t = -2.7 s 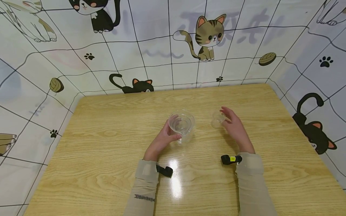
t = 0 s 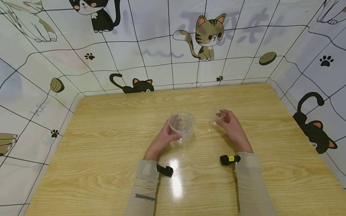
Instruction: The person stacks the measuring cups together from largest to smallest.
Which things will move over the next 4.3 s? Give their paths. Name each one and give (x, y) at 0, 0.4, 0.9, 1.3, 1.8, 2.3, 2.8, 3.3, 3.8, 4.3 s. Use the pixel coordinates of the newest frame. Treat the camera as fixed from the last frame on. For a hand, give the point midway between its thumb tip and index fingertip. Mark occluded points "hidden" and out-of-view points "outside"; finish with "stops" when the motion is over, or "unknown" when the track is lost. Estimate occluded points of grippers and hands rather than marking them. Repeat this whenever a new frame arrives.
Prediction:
small clear measuring cup: (217, 118) (217, 117) (215, 116) (213, 117) (211, 116) (209, 114) (208, 112) stops
right hand: (220, 114) (221, 113) (217, 113) (214, 113) (211, 113) (210, 112) (209, 110) (209, 108) stops

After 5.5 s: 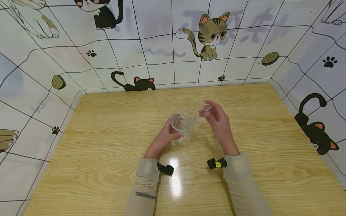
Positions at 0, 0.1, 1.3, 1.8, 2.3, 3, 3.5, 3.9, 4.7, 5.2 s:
small clear measuring cup: (204, 112) (204, 112) (201, 111) (199, 111) (196, 112) (193, 113) (190, 114) (189, 115) stops
right hand: (207, 107) (207, 107) (203, 108) (201, 108) (198, 110) (195, 111) (193, 112) (192, 113) (191, 115) (190, 116)

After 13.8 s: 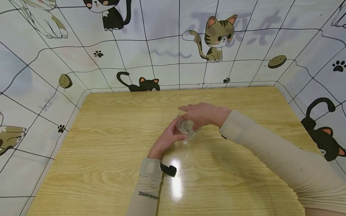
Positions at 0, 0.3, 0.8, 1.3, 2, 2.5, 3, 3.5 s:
right hand: (191, 126) (190, 126) (190, 127) (190, 126) (189, 127) (189, 126) (191, 119) (201, 106)

